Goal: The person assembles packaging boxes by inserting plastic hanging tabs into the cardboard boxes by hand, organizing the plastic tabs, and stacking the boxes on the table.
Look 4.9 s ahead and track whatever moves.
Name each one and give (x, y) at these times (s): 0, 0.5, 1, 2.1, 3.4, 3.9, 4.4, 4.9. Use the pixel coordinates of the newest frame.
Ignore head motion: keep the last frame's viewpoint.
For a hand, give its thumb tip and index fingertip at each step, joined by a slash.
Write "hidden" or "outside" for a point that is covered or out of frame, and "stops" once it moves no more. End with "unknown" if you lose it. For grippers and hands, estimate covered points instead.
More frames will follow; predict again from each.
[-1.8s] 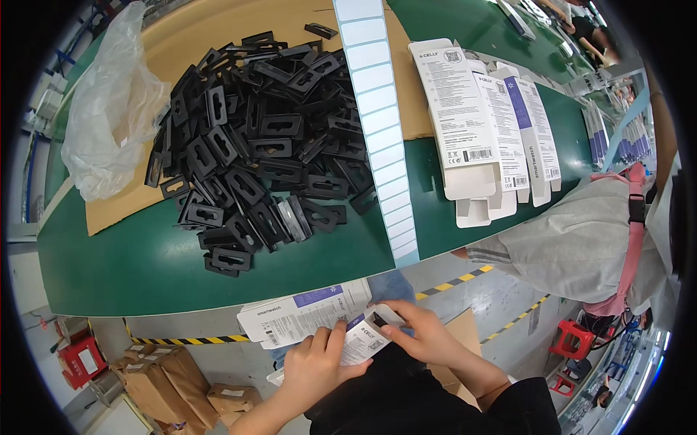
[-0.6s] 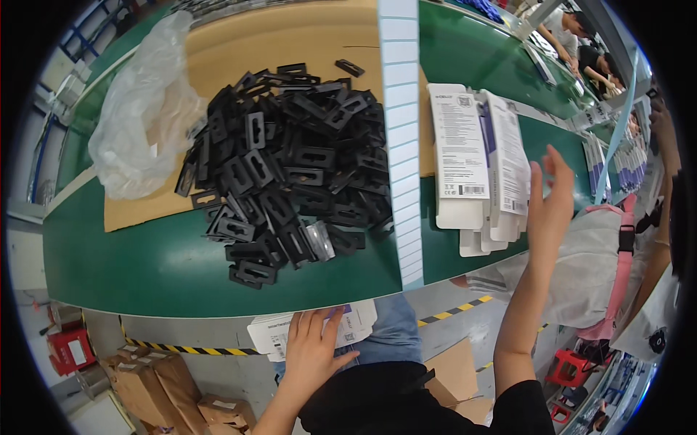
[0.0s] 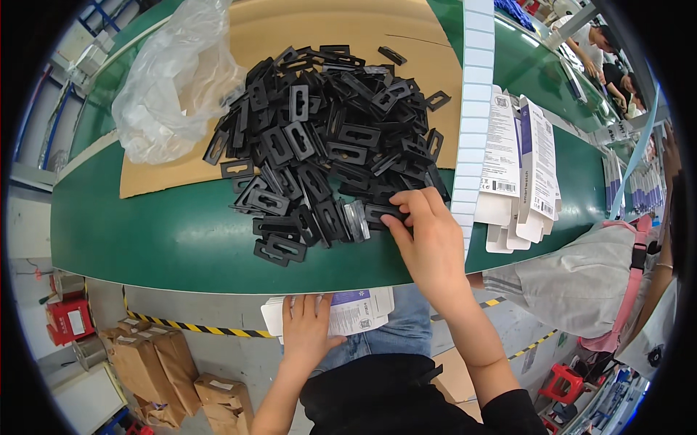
white and purple smartwatch box: (344, 312) (354, 316) (373, 325) (363, 348) (368, 346) (385, 330) (527, 162) (527, 163)
white and purple smartwatch box: hidden hidden (330, 308) (330, 308) (330, 308) (330, 308) (330, 308) (354, 310)
black plastic hanging tab: hidden (381, 206) (374, 200) (401, 329) (402, 329) (401, 296) hidden hidden
left hand: (339, 340)/(327, 290) (349, 344)/(335, 295) (365, 353)/(340, 321) (359, 370)/(341, 335) (363, 371)/(336, 341) (395, 329)/(388, 310) (365, 337)/(355, 294) (346, 334)/(328, 288)
right hand: (390, 217)/(397, 208) (389, 213)/(395, 212) (394, 218)/(393, 200) (403, 337)/(411, 330) (399, 334)/(401, 308) (410, 334)/(422, 326) (523, 202)/(532, 188) (439, 217)/(446, 211)

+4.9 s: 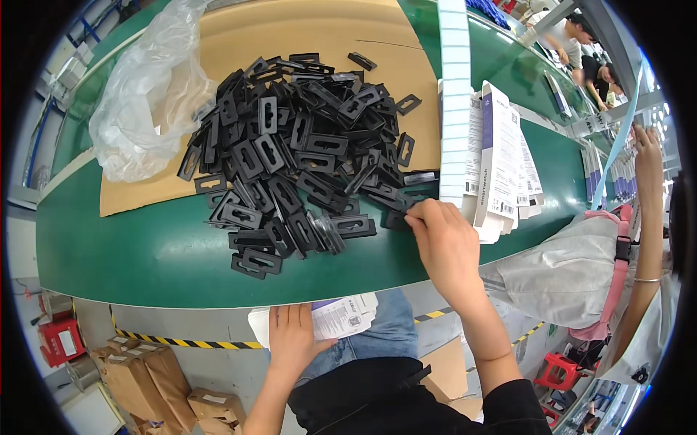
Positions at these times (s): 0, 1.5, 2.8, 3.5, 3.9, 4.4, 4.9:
white and purple smartwatch box: (330, 319) (346, 335) (357, 338) (360, 343) (355, 332) (497, 160) (492, 158)
black plastic hanging tab: (412, 207) (388, 318) (388, 326) (378, 313) (370, 303) (497, 95) hidden
left hand: (327, 341)/(305, 298) (350, 361)/(320, 335) (351, 361)/(324, 338) (351, 354)/(327, 353) (362, 351)/(338, 331) (366, 339)/(365, 306) (328, 342)/(310, 295)
right hand: (408, 221)/(414, 215) (393, 329)/(396, 319) (384, 324)/(384, 304) (392, 343)/(396, 333) (380, 351)/(384, 323) (516, 172)/(524, 155) (396, 225)/(400, 215)

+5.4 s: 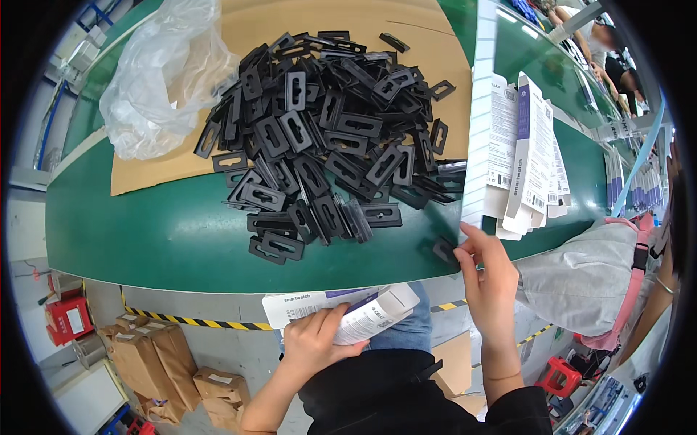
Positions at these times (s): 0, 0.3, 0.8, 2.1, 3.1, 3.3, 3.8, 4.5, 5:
white and purple smartwatch box: (368, 318) (373, 323) (372, 329) (371, 337) (405, 290) (527, 171) (527, 157) stops
white and purple smartwatch box: (310, 303) (310, 303) (310, 303) (310, 303) (310, 303) (310, 303) (310, 303) (357, 321) (370, 321)
black plastic hanging tab: (446, 252) (430, 304) (417, 317) (403, 320) (420, 258) (530, 98) hidden hidden hidden
left hand: (365, 342)/(340, 307) (371, 350)/(348, 311) (372, 355)/(351, 312) (370, 360)/(350, 322) (418, 346)/(394, 317) (397, 328)/(392, 295) (346, 332)/(334, 285) (364, 344)/(337, 301) (366, 342)/(339, 311)
right hand: (463, 248)/(463, 234) (444, 300)/(440, 294) (425, 326)/(429, 317) (401, 327)/(396, 305) (433, 323)/(435, 323) (552, 188)/(544, 190) (380, 247)/(385, 227) (397, 231)/(406, 224) (377, 249)/(383, 229)

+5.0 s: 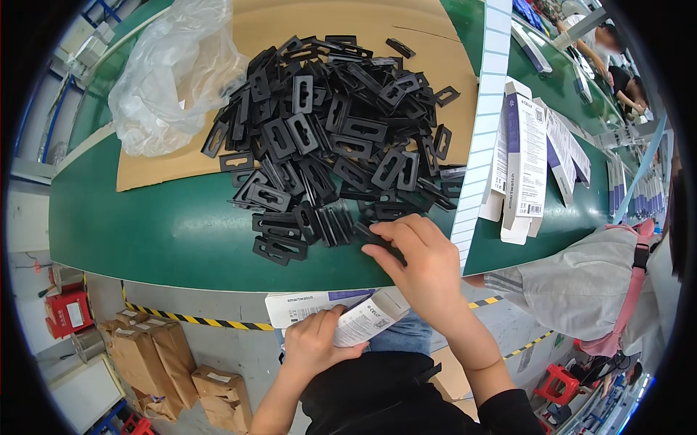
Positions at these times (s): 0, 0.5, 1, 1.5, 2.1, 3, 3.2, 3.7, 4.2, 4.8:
white and purple smartwatch box: (367, 320) (363, 335) (364, 337) (368, 339) (369, 338) (369, 332) (371, 329) (397, 300) (518, 151) (518, 151)
white and purple smartwatch box: (310, 303) (310, 303) (310, 303) (310, 303) (310, 303) (310, 303) (310, 303) (310, 303) (310, 303) (337, 315)
black plastic hanging tab: (372, 236) (410, 317) (405, 320) (397, 323) (400, 317) (391, 308) (395, 305) (404, 272) hidden hidden
black plastic hanging tab: hidden hidden hidden hidden hidden hidden hidden hidden (377, 226) (398, 257)
left hand: (364, 342)/(337, 311) (360, 363)/(333, 322) (362, 362)/(339, 323) (361, 363)/(338, 324) (366, 362)/(342, 323) (363, 358)/(342, 324) (364, 358)/(338, 327) (395, 332)/(370, 322) (361, 334)/(356, 291) (350, 339)/(328, 293)
right hand: (375, 250)/(381, 231) (412, 328)/(419, 318) (405, 333)/(412, 322) (397, 338)/(395, 305) (398, 327)/(390, 306) (391, 315)/(388, 297) (395, 313)/(392, 296) (411, 327)/(418, 318) (540, 172)/(552, 158) (397, 272)/(408, 259)

